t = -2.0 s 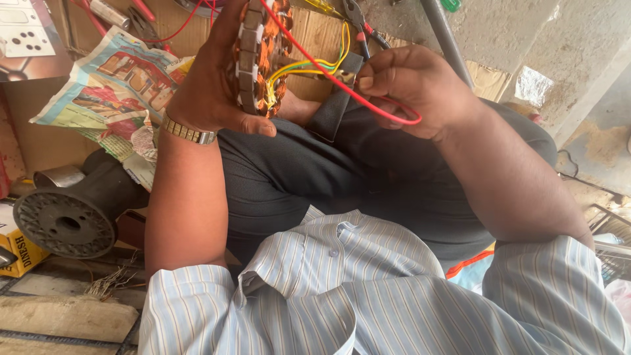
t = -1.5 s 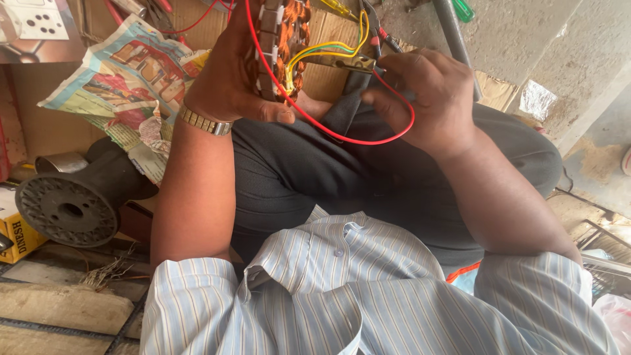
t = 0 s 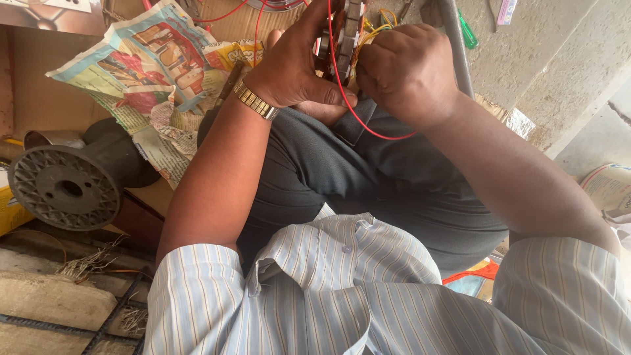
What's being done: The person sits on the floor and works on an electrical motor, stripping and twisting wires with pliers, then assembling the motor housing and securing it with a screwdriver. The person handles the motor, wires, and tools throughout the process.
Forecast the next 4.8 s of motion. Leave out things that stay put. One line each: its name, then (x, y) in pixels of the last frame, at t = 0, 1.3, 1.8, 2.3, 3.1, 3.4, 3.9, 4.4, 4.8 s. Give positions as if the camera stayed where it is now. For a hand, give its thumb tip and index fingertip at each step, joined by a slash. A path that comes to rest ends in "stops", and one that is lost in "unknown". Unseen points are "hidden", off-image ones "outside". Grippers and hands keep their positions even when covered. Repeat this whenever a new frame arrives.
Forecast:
copper-wound motor stator with shaft: (342, 37) (309, 75) (307, 80) (310, 82) (302, 83) (300, 80) (304, 80) (310, 103) (298, 98)
red test lead wire: (380, 136) (349, 157) (342, 171) (339, 171) (344, 161) (342, 154) (344, 150) (328, 150) (311, 152)
left hand: (348, 108)/(344, 1) (307, 126)/(321, 39) (328, 99)/(323, 96) (306, 92)/(299, 102) (309, 94)/(301, 86) (296, 81)/(295, 79) (307, 77)/(301, 71) (308, 92)/(312, 77) (307, 49)/(306, 43)
right hand: (366, 69)/(383, 72) (352, 100)/(343, 89) (342, 100)/(336, 93) (335, 95)/(327, 91) (370, 101)/(369, 95) (364, 93)/(363, 87) (365, 92)/(373, 83) (329, 96)/(318, 87) (317, 111)/(317, 94)

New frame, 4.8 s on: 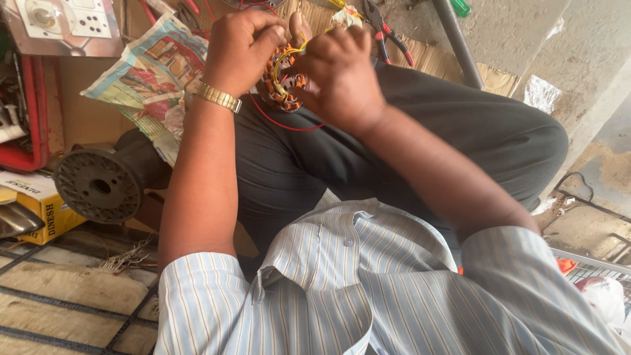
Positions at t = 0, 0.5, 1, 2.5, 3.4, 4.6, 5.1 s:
red test lead wire: (296, 128) (296, 128) (296, 128) (296, 128) (296, 128) (296, 128) (313, 114)
left hand: (284, 29)/(284, 24) (308, 43)/(307, 39) (280, 70)/(276, 65) (302, 85)/(301, 82) (303, 85)/(303, 78) (304, 83)/(303, 76) (297, 67)/(293, 57)
right hand: (299, 86)/(295, 68) (305, 97)/(298, 91) (303, 84)/(299, 79) (316, 94)/(316, 81) (314, 93)/(311, 86) (319, 86)/(321, 79) (299, 44)/(299, 40)

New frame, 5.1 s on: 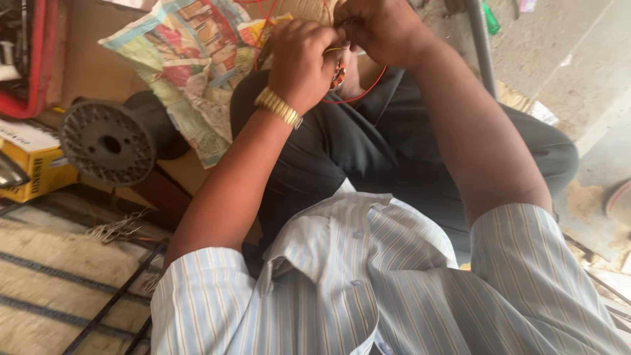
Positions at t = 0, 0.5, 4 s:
copper-wound motor stator with shaft: (330, 61) (394, 16) (375, 35)
red test lead wire: (355, 98) hidden (373, 103)
left hand: (342, 49)/(340, 39) (370, 21)/(366, 16) (366, 28)/(358, 31)

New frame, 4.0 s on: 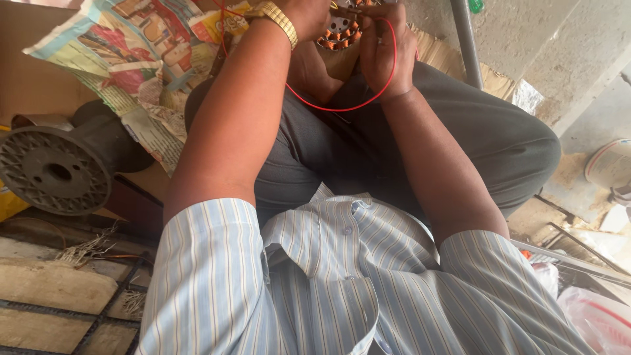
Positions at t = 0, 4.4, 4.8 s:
copper-wound motor stator with shaft: (342, 22) outside (407, 90)
red test lead wire: (340, 109) (351, 77) (351, 77)
left hand: (333, 12)/(325, 15) outside (354, 32)/(378, 30)
right hand: (367, 17)/(371, 11) (425, 7)/outside (463, 119)/(417, 13)

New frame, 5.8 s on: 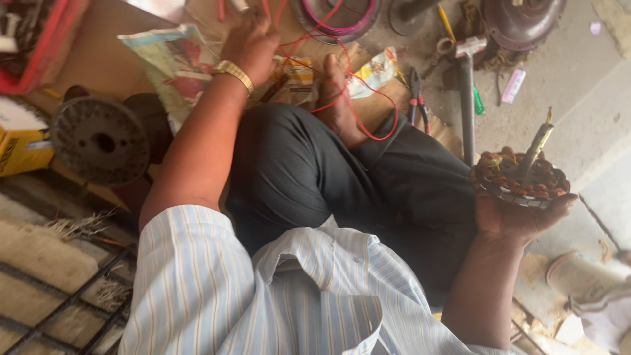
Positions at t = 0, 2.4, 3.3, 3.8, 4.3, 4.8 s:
copper-wound motor stator with shaft: (521, 177) (587, 221) (526, 210) (522, 213) hidden hidden
round brown motor housing cover: (523, 18) (592, 50) (570, 177) (553, 175) (538, 228) (465, 211)
left hand: (270, 55)/(275, 35) (547, 4)/(533, 17) (459, 171)/(495, 135) (456, 178)/(483, 139) (446, 202)/(460, 175) (431, 175)/(440, 163)
right hand: (578, 202)/(549, 177) (610, 249)/(613, 209) (497, 225)/(579, 193) (459, 217)/(576, 199) (468, 247)/(555, 192) (415, 243)/(497, 186)

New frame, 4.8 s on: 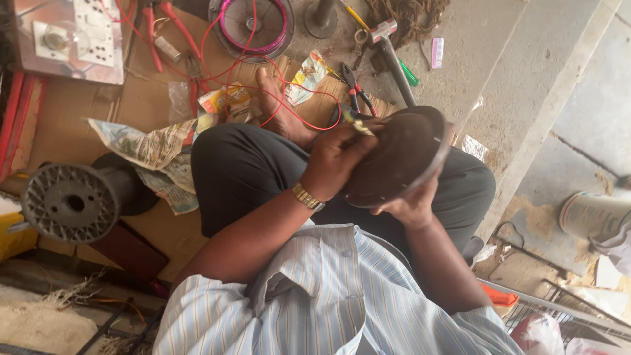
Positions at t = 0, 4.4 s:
hammer with gray metal handle: (396, 71) (459, 100)
right hand: (378, 209)/(437, 133) (458, 75)/(461, 73)

